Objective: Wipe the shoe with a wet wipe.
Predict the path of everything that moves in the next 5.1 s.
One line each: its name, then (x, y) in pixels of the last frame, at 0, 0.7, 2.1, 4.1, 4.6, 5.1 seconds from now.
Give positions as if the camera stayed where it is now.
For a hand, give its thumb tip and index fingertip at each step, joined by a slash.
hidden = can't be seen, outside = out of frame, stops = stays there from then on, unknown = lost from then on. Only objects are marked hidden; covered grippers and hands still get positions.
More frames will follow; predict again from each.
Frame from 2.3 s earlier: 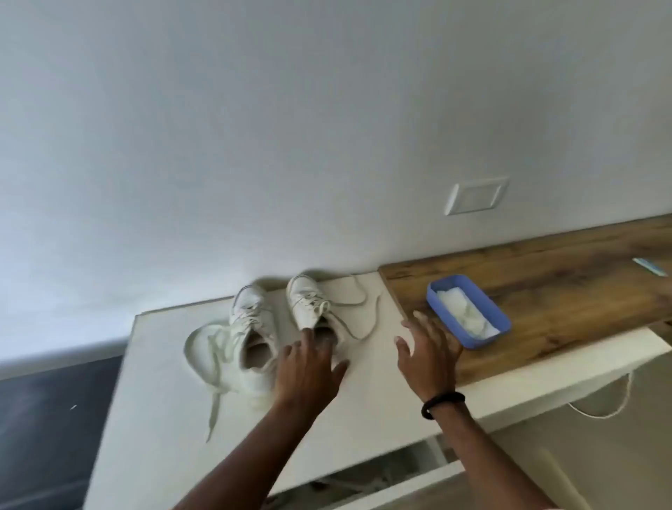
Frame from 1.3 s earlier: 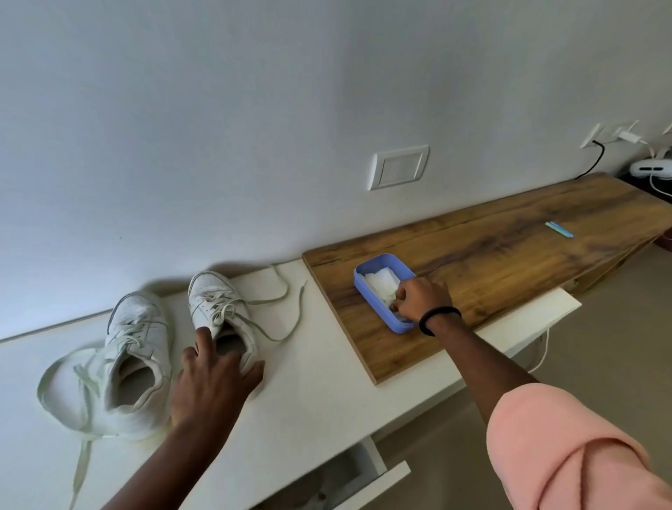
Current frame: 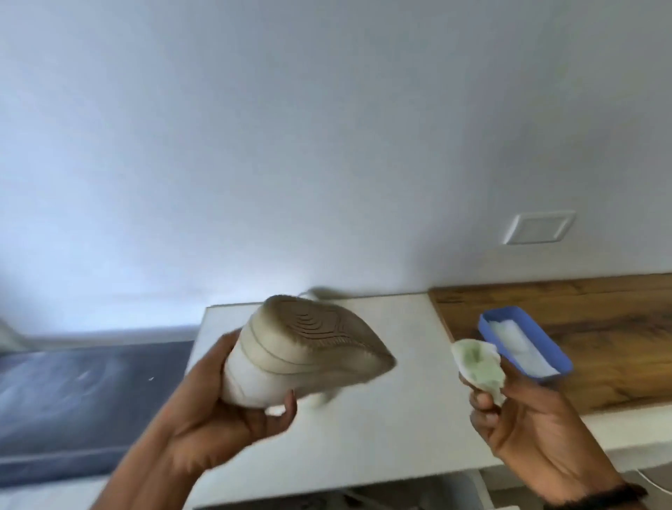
white sneaker: (304, 350) hidden hidden hidden hidden outside
wet wipe: (480, 367) hidden hidden outside outside outside

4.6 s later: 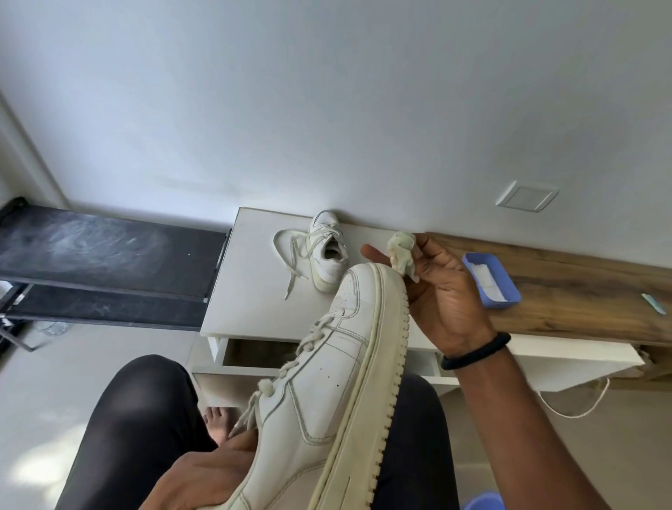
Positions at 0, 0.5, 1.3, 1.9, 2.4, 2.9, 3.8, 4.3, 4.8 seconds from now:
white sneaker: hidden (339, 397) (307, 383) (302, 368) (312, 357) (321, 348) (273, 411) (271, 410) (263, 436)
wet wipe: (402, 254) (378, 264) (337, 342) (352, 289) (375, 269) (393, 253) (284, 445) (274, 471) (293, 454)
right hand: (400, 251)/(395, 245) (380, 259)/(369, 255) (349, 350)/(340, 341) (367, 287)/(352, 286) (383, 258)/(368, 254) (399, 253)/(385, 245) (283, 447)/(276, 444) (284, 460)/(282, 462) (289, 446)/(282, 439)

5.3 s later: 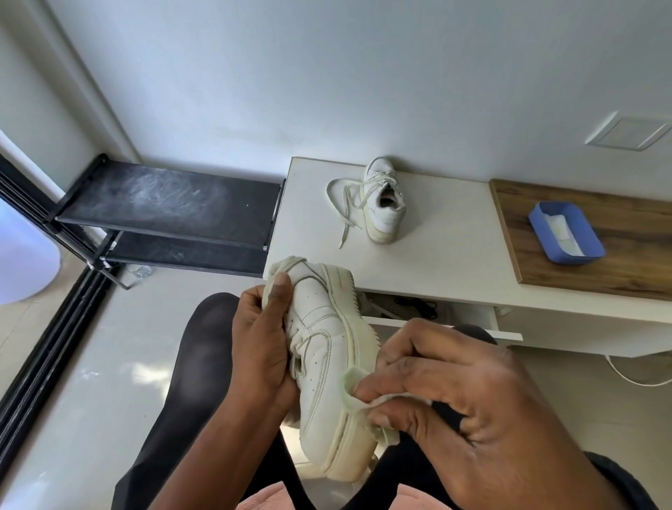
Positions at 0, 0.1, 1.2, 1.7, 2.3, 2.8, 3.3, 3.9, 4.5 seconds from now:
white sneaker: (328, 363) (328, 360) (334, 359) (345, 346) (352, 346) (349, 346) (356, 363) (352, 359) (361, 345)
wet wipe: (360, 392) (361, 397) (362, 415) (366, 352) (362, 360) (359, 366) (387, 319) (381, 308) (427, 277)
left hand: (284, 273)/(286, 282) (284, 276)/(286, 281) (306, 270)/(304, 250) (316, 256)/(311, 230) (334, 255)/(320, 227) (336, 267)/(328, 232) (344, 279)/(345, 237) (349, 273)/(349, 229) (357, 290)/(356, 230)
right hand: (368, 408)/(355, 394) (367, 412)/(353, 396) (358, 402)/(343, 400) (377, 344)/(365, 330) (381, 402)/(363, 402) (384, 374)/(366, 365) (404, 318)/(394, 309) (414, 321)/(391, 306) (426, 276)/(416, 272)

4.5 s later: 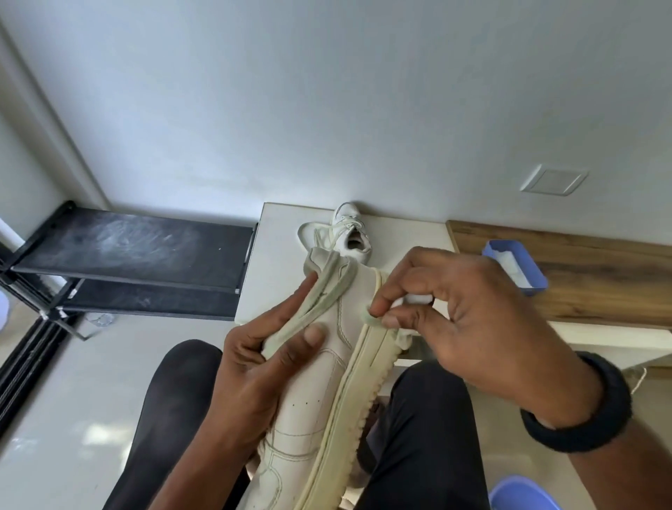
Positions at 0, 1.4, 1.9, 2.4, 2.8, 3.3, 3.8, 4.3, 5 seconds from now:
white sneaker: (326, 384) (342, 329) (359, 343) (343, 339) (339, 339) (347, 331) (442, 296) (437, 236) (416, 248)
wet wipe: (380, 319) (406, 298) (388, 304) (386, 295) (386, 296) (380, 299) (478, 315) (456, 294) (438, 283)
left hand: (320, 333)/(319, 278) (326, 307)/(324, 335) (353, 332)/(330, 360) (311, 325)/(303, 367) (294, 319)/(284, 365) (332, 309)/(337, 325) (460, 309)/(442, 290) (431, 264)/(435, 272) (410, 279)/(421, 266)
right hand: (380, 317)/(370, 314) (409, 296)/(411, 285) (389, 297)/(379, 293) (385, 287)/(374, 287) (395, 285)/(381, 286) (393, 297)/(382, 287) (478, 294)/(474, 285) (449, 287)/(451, 280) (435, 282)/(436, 277)

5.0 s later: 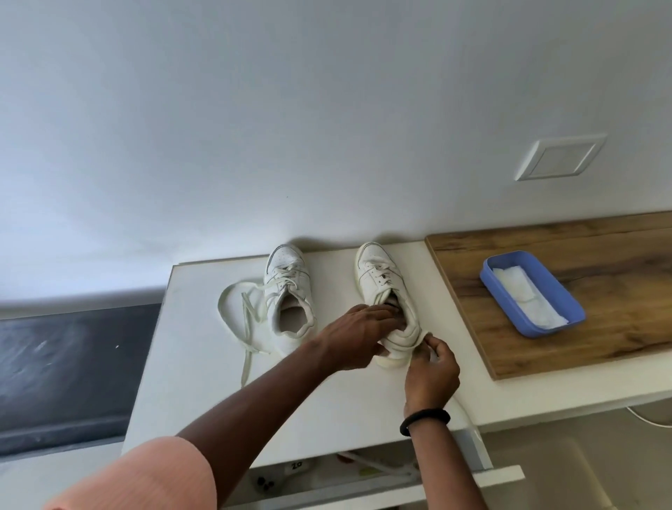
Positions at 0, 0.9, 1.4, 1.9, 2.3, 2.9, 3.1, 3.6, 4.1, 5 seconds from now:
white sneaker: (386, 294) (367, 311) stops
white sneaker: (289, 297) (284, 300) (242, 333) (86, 428) outside hidden hidden hidden hidden hidden
wet wipe: (426, 348) (360, 345) (295, 360) (234, 402) outside outside outside outside outside outside
left hand: (382, 351)/(396, 328) (318, 337)/(298, 337) (248, 340)/(242, 352) (86, 458)/(111, 457) outside outside outside unknown
right hand: (421, 348)/(421, 337) (363, 345)/(357, 331) (287, 377)/(289, 350) (224, 429)/(229, 379) outside outside outside outside outside outside

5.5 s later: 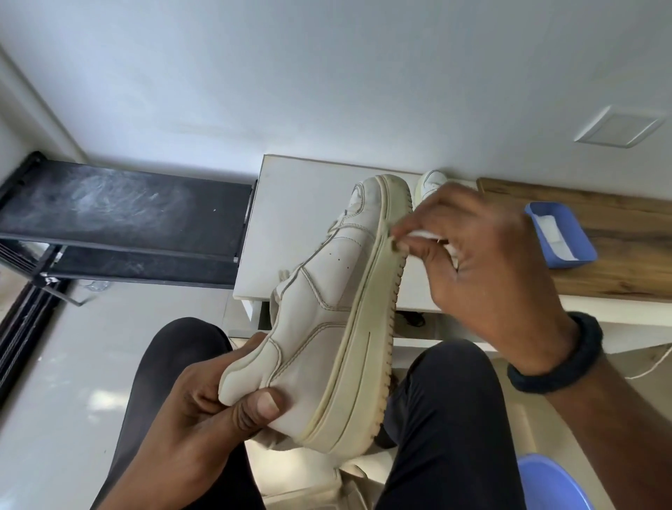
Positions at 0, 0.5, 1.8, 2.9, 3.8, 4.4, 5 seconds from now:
white sneaker: (331, 318) (321, 302) (335, 295) (324, 303) (342, 331) (347, 332) (377, 335)
wet wipe: (400, 240) (364, 338) (407, 288) (348, 343) (404, 312) (410, 282) (465, 220)
left hand: (284, 375)/(302, 382) (279, 363)/(281, 381) (315, 391)/(334, 373) (342, 388)/(355, 343) (329, 360)/(336, 377) (329, 370)/(337, 368) (349, 369)/(347, 377)
right hand: (403, 240)/(397, 237) (375, 339)/(362, 332) (421, 300)/(401, 287) (350, 344)/(345, 337) (412, 294)/(405, 294) (429, 286)/(413, 287) (481, 211)/(473, 204)

